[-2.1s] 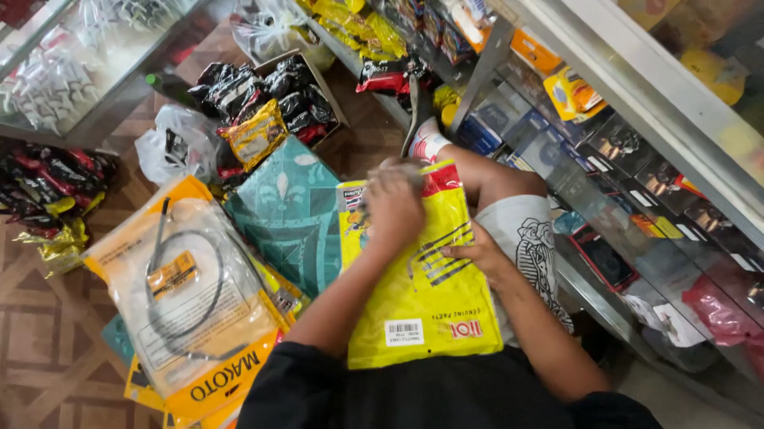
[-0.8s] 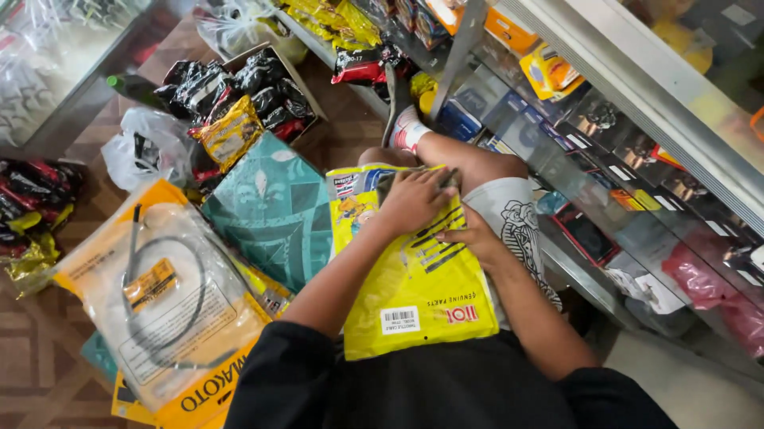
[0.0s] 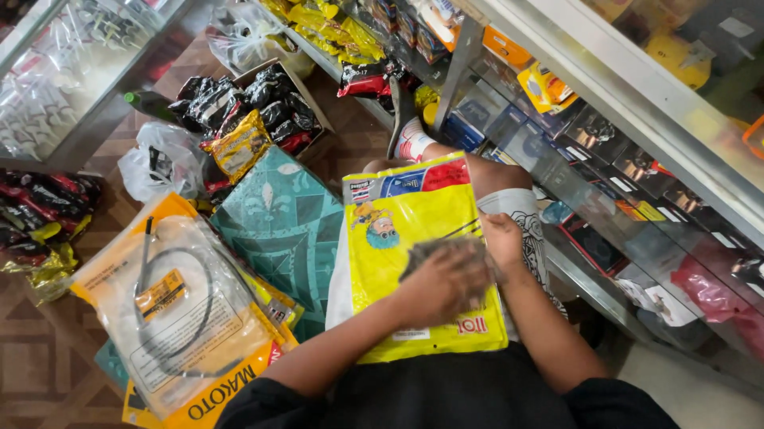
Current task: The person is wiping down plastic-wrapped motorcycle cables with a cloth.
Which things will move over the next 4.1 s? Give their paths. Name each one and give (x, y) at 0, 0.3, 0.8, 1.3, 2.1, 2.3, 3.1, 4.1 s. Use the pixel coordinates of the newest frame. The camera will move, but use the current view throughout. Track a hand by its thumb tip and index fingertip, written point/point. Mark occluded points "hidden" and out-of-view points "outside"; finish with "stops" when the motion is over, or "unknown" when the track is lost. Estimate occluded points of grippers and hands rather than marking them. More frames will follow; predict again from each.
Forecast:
grey-brown wiping cloth: (444, 260) (418, 205) (423, 226) (424, 244) (394, 220) (421, 266) (366, 238) (367, 258)
left hand: (474, 303)/(489, 274) (453, 251)/(451, 204) (451, 259)/(453, 221) (445, 279)/(459, 246) (407, 249)/(420, 235) (432, 306)/(448, 285) (395, 270)/(396, 240) (380, 296)/(386, 258)
right hand: (490, 216)/(455, 204) (475, 201)/(438, 199) (475, 197)/(441, 206) (460, 208)/(437, 207) (451, 231)/(438, 203) (451, 229)/(439, 201) (440, 226)/(430, 193) (445, 232)/(436, 199)

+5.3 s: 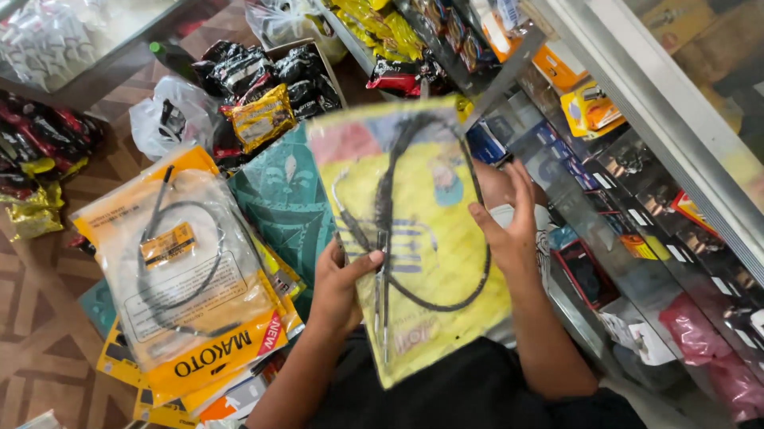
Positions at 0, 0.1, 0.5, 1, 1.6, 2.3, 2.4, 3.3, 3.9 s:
grey-brown wiping cloth: hidden hidden (342, 241) (397, 201) (416, 185) (436, 239) (439, 200) (383, 243) (455, 244)
yellow cable packet: (412, 238) (414, 251) (425, 269) (430, 263) (421, 270) (420, 265) (422, 267) (403, 259) (559, 176)
left hand: (377, 257)/(372, 232) (371, 259)/(369, 242) (335, 260)/(327, 229) (421, 194)/(392, 164) (462, 210)/(477, 186) (449, 272)/(466, 262) (446, 234)/(465, 211) (380, 262)/(391, 240) (468, 297)/(475, 242)
right hand: (478, 203)/(508, 162) (464, 214)/(499, 178) (462, 255)/(456, 231) (462, 255)/(460, 235) (455, 258)/(453, 229) (484, 223)/(457, 236) (487, 224)/(456, 229) (454, 237)/(443, 232) (634, 197)/(600, 156)

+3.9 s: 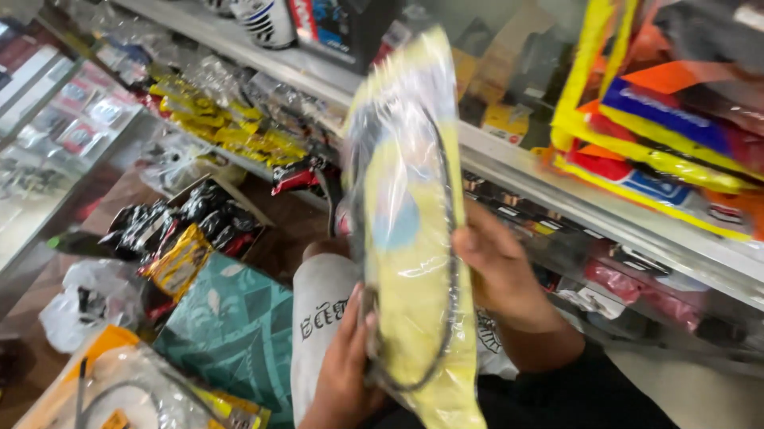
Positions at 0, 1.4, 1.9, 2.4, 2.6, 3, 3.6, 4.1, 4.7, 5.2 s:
grey-brown wiping cloth: (370, 319) outside outside outside outside outside outside outside outside (186, 395)
clear and orange Makoto cable packet: (119, 387) outside outside outside outside (214, 378) (274, 394) (298, 387) (309, 404) (285, 354)
left hand: (406, 360)/(381, 311) outside outside outside outside outside outside outside outside (236, 407)/(200, 386)

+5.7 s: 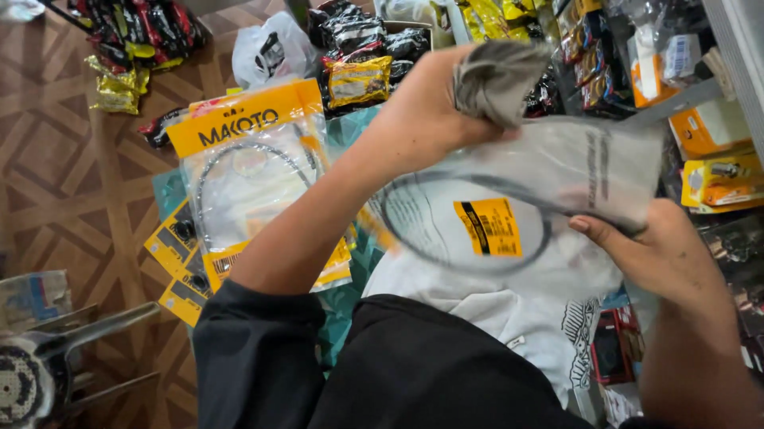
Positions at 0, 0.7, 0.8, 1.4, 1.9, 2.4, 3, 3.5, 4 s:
grey-brown wiping cloth: (499, 81) (412, 160) (403, 145) (456, 175) (487, 179) (450, 115) (436, 172) (445, 210) (449, 156)
clear and orange Makoto cable packet: (507, 209) (481, 271) (480, 269) (480, 266) (482, 266) (481, 263) (487, 261) (489, 262) (497, 267)
left hand: (510, 137)/(522, 77) (405, 145)/(414, 145) (390, 132)/(404, 134) (435, 152)/(458, 157) (482, 168)/(480, 161) (435, 89)/(442, 82) (407, 142)/(434, 144) (414, 180)/(443, 180) (447, 175)/(449, 144)
right hand: (573, 229)/(571, 206) (562, 305)/(560, 286) (560, 311)/(558, 288) (557, 308)/(550, 284) (557, 304)/(552, 280) (557, 301)/(552, 277) (560, 301)/(554, 277) (554, 308)/(551, 284) (555, 316)/(557, 283)

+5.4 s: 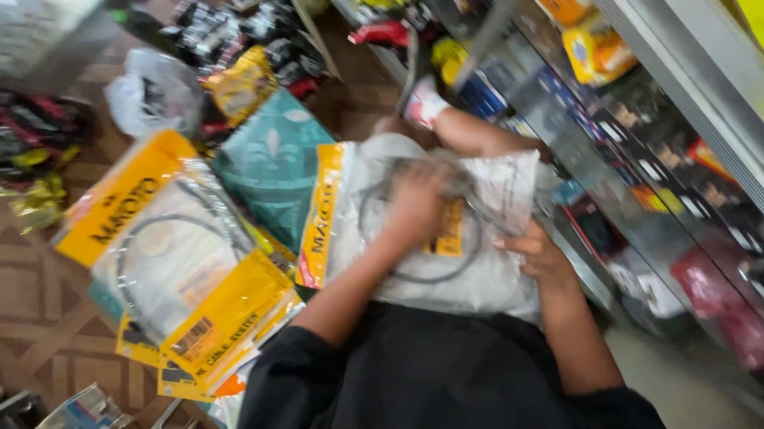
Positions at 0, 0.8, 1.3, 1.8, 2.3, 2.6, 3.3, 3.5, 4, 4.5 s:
grey-brown wiping cloth: (439, 176) (456, 185) (469, 231) (452, 224) (360, 240) (338, 219) (378, 209) (361, 190) (436, 196) (361, 176)
clear and orange Makoto cable packet: (420, 224) (427, 232) (429, 230) (426, 215) (423, 218) (436, 216) (432, 229) (440, 227) (424, 235) (440, 234)
left hand: (443, 206)/(447, 167) (470, 225)/(489, 179) (515, 264)/(526, 219) (494, 270)/(507, 223) (393, 270)/(395, 230) (348, 223)/(346, 210) (407, 239)/(412, 199) (371, 208)/(363, 173) (451, 215)/(457, 181) (386, 191)/(380, 167)
right hand: (502, 246)/(491, 210) (500, 248)/(493, 212) (530, 222)/(515, 204) (525, 232)/(512, 199) (515, 235)/(498, 194) (524, 242)/(508, 198) (521, 258)/(510, 208) (521, 258)/(507, 208) (517, 262)/(502, 220) (526, 261)/(511, 221)

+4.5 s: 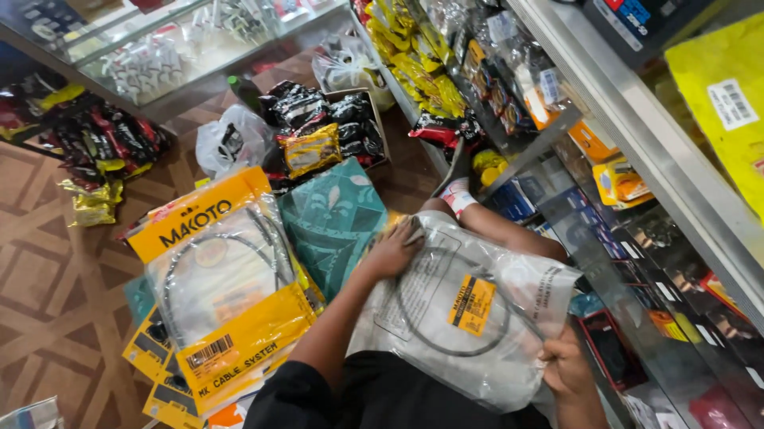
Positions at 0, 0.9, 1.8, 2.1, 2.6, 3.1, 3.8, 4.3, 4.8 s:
grey-brown wiping cloth: (403, 232) (409, 257) (288, 220) (327, 216) (444, 276) (409, 225) (463, 268) (434, 274) (370, 270)
clear and orange Makoto cable packet: (463, 304) (469, 295) (433, 300) (441, 299) (435, 300) (445, 304) (425, 298) (434, 296) (428, 289)
left hand: (423, 251)/(422, 230) (445, 283)/(448, 250) (273, 215)/(288, 203) (329, 235)/(334, 219) (473, 321)/(498, 294) (416, 235)/(424, 218) (477, 292)/(489, 280) (453, 328)/(471, 290) (387, 309)/(401, 287)
right hand: (544, 351)/(534, 309) (558, 333)/(551, 308) (541, 356)/(512, 336) (520, 355)/(490, 340) (520, 353)/(489, 340) (510, 357)/(487, 339) (501, 355)/(473, 335) (521, 328)/(502, 292) (519, 336)/(482, 307)

